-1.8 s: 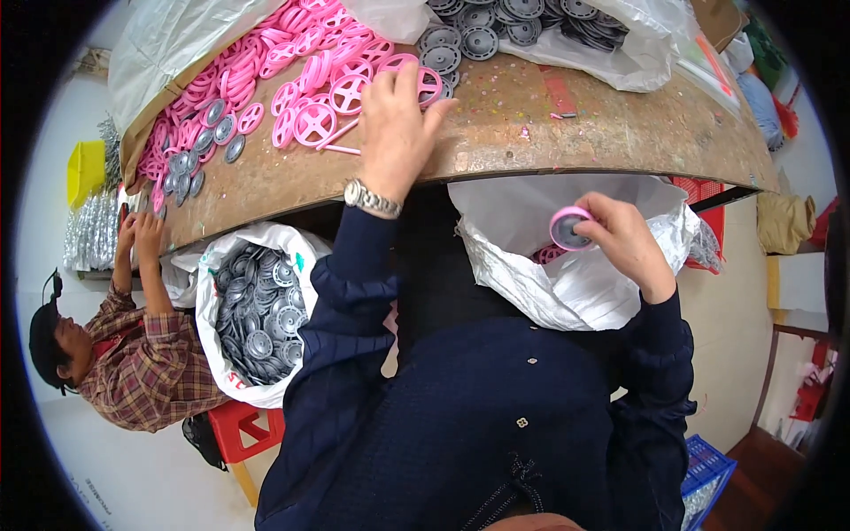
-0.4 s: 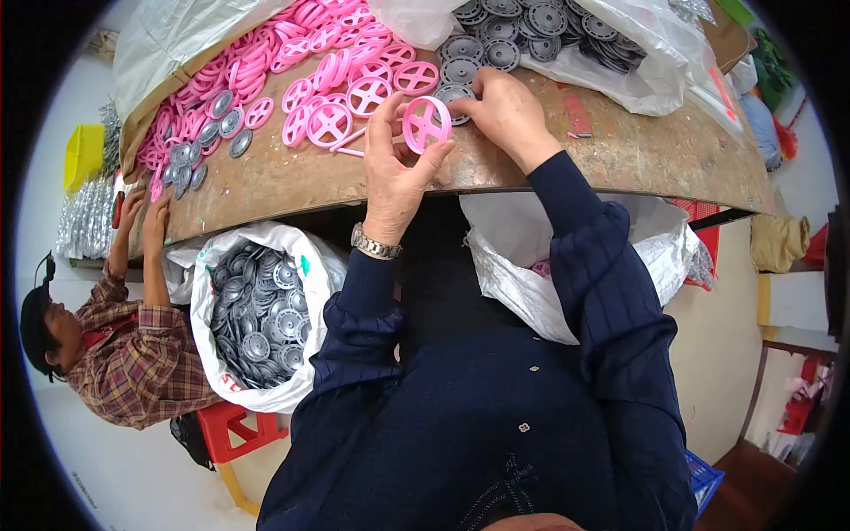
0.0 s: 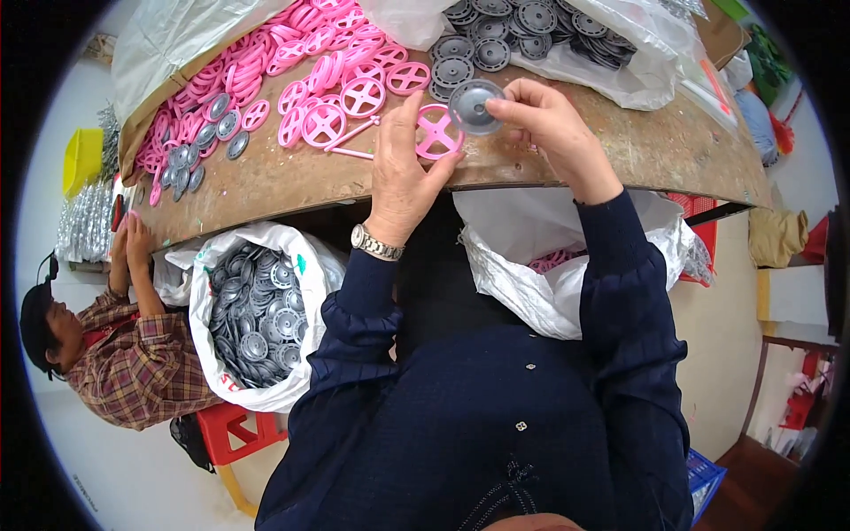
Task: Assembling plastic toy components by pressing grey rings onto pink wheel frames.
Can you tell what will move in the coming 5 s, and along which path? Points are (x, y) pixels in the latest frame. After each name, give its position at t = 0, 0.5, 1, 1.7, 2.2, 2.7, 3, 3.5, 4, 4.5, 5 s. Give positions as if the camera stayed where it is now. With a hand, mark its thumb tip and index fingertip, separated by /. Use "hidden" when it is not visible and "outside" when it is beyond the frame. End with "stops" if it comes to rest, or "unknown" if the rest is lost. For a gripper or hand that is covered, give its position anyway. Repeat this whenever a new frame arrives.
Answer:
pink wheel frame: (437, 131) (470, 133) (495, 150) (498, 174) (506, 174) (563, 222) hidden hidden hidden hidden hidden
grey plastic disc: (475, 108) (485, 132) (495, 160) (498, 181) (506, 178) (561, 227) hidden hidden hidden hidden hidden
pink wheel frame: (323, 126) (323, 126) (323, 126) (323, 126) (323, 126) (323, 122) (323, 120) (324, 111) (394, 135) (409, 126) (443, 125)
grey plastic disc: (453, 72) (453, 72) (453, 72) (453, 72) (453, 72) (453, 72) (453, 72) (453, 72) (447, 72) (458, 52) (458, 128)
left hand: (454, 153)/(418, 91) (478, 159)/(463, 118) (476, 158)/(486, 143) (490, 168)/(494, 170) (505, 191)/(502, 164) (393, 127)/(371, 97) (335, 124)/(306, 99) (326, 103)/(311, 101) (367, 119)/(379, 121) (392, 126)/(396, 119) (432, 127)/(433, 117)
right hand: (483, 104)/(499, 112) (497, 132)/(511, 129) (507, 161)/(503, 139) (510, 173)/(505, 169) (513, 179)/(509, 170) (570, 230)/(574, 215) (583, 256)/(584, 236) (511, 175)/(509, 155) (447, 88)/(454, 66) (471, 48)/(477, 44) (482, 117)/(488, 121)

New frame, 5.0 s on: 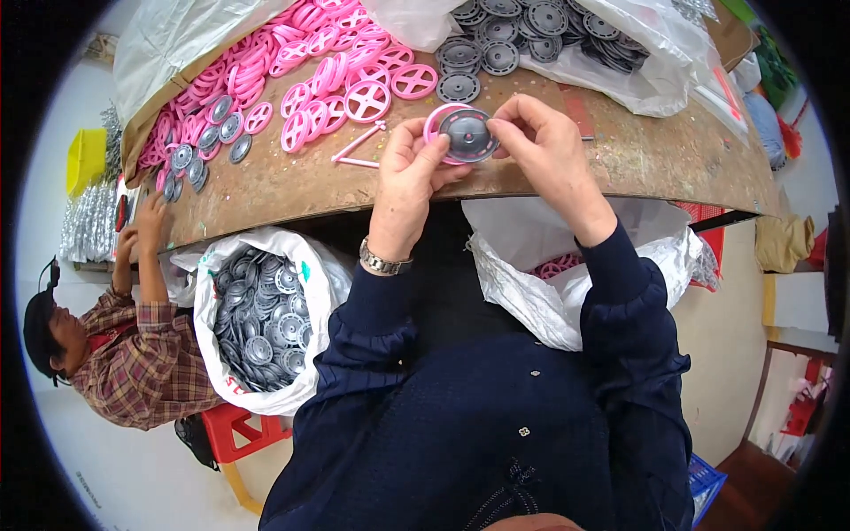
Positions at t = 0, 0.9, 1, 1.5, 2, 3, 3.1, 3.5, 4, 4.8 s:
pink wheel frame: (452, 133) (501, 169) (506, 173) (511, 173) (539, 195) hidden hidden hidden hidden hidden
grey plastic disc: (467, 135) (501, 177) (505, 182) (509, 172) (538, 194) hidden hidden hidden hidden hidden
pair of pink plastic sticks: (357, 151) (357, 151) (357, 151) (357, 151) (357, 151) (397, 138) (422, 137) (538, 191) (694, 138) hidden
pink wheel frame: (367, 101) (367, 101) (367, 101) (367, 101) (367, 101) (367, 101) (367, 101) (367, 101) (367, 101) (394, 102)
left hand: (440, 133)/(441, 122) (486, 176)/(492, 153) (490, 181)/(498, 160) (505, 189)/(496, 144) (491, 194)/(488, 150) (390, 143)/(384, 137) (408, 147)/(403, 140) (516, 189)/(519, 174) (450, 145)/(450, 117) (413, 116)/(378, 77)
right hand: (492, 124)/(498, 127) (517, 167)/(516, 153) (520, 171)/(519, 158) (524, 172)/(522, 154) (556, 202)/(553, 173) (569, 255)/(563, 231) (563, 249)/(557, 222) (542, 198)/(538, 168) (706, 151)/(707, 148) (711, 149)/(713, 137)

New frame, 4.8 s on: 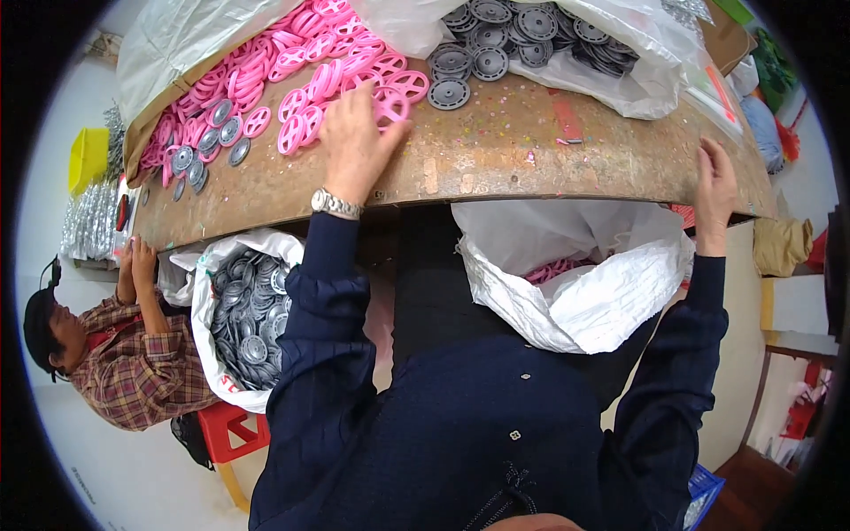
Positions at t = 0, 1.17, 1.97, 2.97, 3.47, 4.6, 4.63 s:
pink wheel frame: (388, 108) (404, 132) (425, 132) (479, 172) (491, 174) hidden hidden
grey plastic disc: (449, 93) (448, 91) (473, 112) (482, 178) (491, 176) hidden hidden
left hand: (407, 121)/(373, 83) (392, 135)/(396, 127) (418, 136)/(421, 124) (467, 172)/(475, 159) (491, 193)/(482, 151) (406, 107)/(403, 94) (407, 108)/(405, 97)
right hand: (703, 151)/(705, 140) (453, 109)/(462, 89) (500, 103)/(497, 104) (499, 170)/(494, 164) (505, 168)/(503, 164) (564, 240)/(566, 222) (559, 234)/(559, 216)

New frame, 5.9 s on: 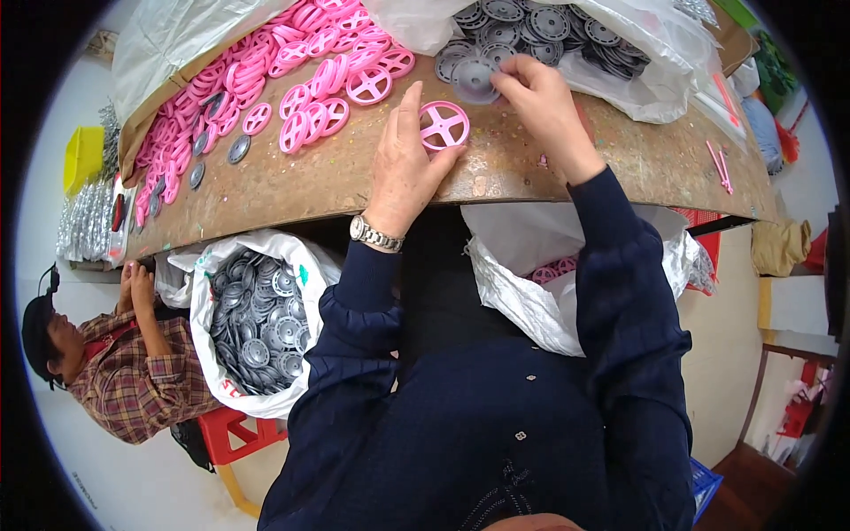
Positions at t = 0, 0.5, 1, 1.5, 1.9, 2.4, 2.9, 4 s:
pink wheel frame: (442, 126) (477, 145) (495, 157) (505, 172) (511, 177) (526, 187) hidden hidden
grey plastic disc: (477, 81) (484, 136) (489, 158) (504, 179) (510, 179) (524, 191) hidden hidden
grey plastic disc: hidden (456, 68) (456, 68) (456, 68) (456, 68) (456, 68) (456, 68) (529, 148)
left hand: (454, 150)/(414, 85) (483, 166)/(456, 96) (481, 163)/(481, 137) (495, 181)/(496, 159) (493, 175)/(501, 164) (505, 180)/(510, 176) (469, 87)/(446, 65) (445, 100)/(414, 45)
right hand: (489, 75)/(492, 77) (504, 135)/(512, 136) (515, 152)/(517, 134) (514, 172)/(509, 161) (519, 172)/(511, 163) (528, 192)/(524, 174) (584, 261)/(589, 243) (541, 142)/(541, 146)

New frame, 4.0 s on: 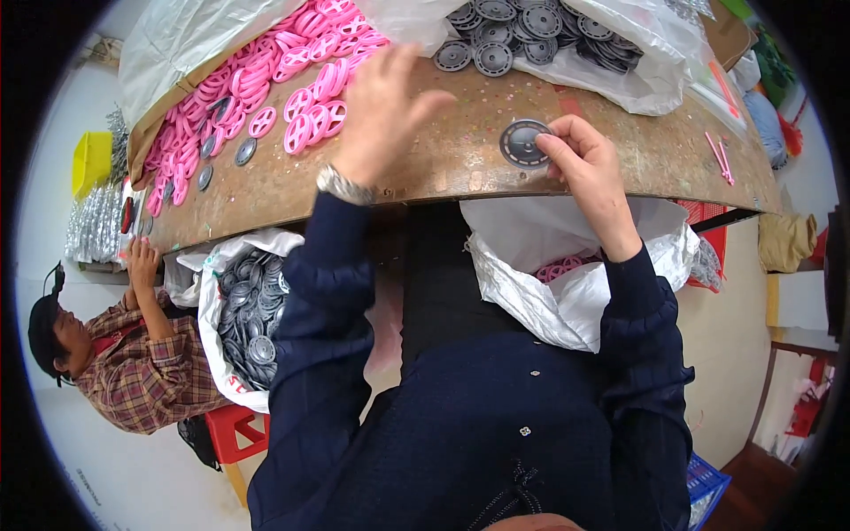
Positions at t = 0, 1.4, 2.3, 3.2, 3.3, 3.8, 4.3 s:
grey plastic disc: (526, 142) (530, 158) (515, 159) (524, 182) stops
pink wheel frame: hidden (438, 124) (501, 162) (525, 172) (526, 175) stops
left hand: (446, 98)/(414, 45) (446, 150)/(420, 103) (503, 189)/(489, 131) (510, 178)/(510, 168) (513, 180)/(512, 170) (521, 185)/(518, 163) (522, 199)/(517, 160)
right hand: (539, 137)/(540, 141) (544, 152)/(546, 157) (527, 156)/(531, 155) (537, 179)/(530, 155) (536, 182)/(530, 161) (539, 172)/(532, 161) (537, 196)/(531, 175)

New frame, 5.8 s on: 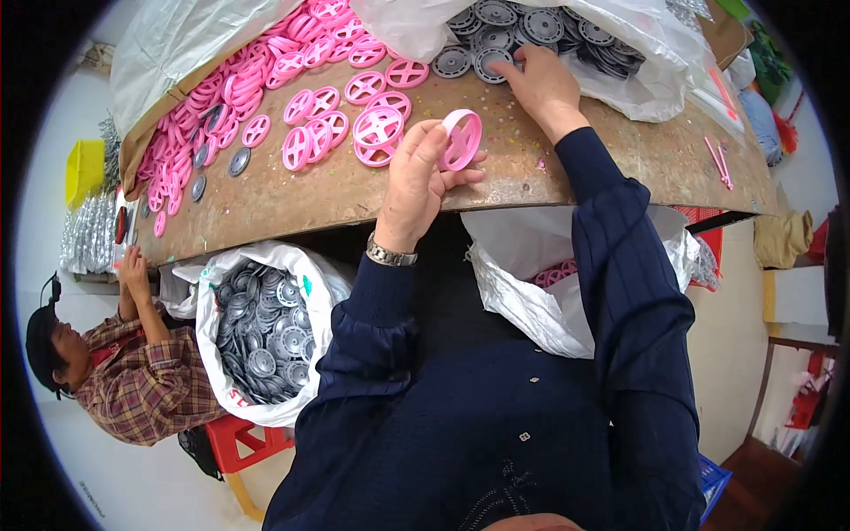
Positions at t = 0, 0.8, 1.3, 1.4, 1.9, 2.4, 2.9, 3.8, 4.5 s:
pink wheel frame: (460, 139) (486, 158) (504, 171) (507, 176) (523, 182) (530, 194) (591, 258) hidden hidden
grey plastic disc: (494, 65) (492, 154) (508, 182) (510, 187) (524, 191) (530, 204) (589, 267) hidden hidden
pink wheel frame: (379, 126) (379, 126) (379, 126) (379, 126) (379, 126) (379, 126) (379, 126) (446, 151) (439, 148)
left hand: (435, 127)/(453, 123) (449, 126)/(497, 134) (492, 169)/(500, 163) (495, 176)/(501, 166) (517, 189)/(516, 167) (520, 215)/(521, 171) (422, 135)/(376, 90) (466, 180)/(429, 114) (464, 176)/(409, 109)
right hand: (495, 61)/(520, 58) (511, 148)/(517, 143) (524, 178)/(518, 153) (525, 183)/(520, 160) (536, 184)/(534, 170) (535, 195)/(531, 185) (595, 254)/(598, 238) (460, 70)/(462, 51) (460, 75)/(458, 59)

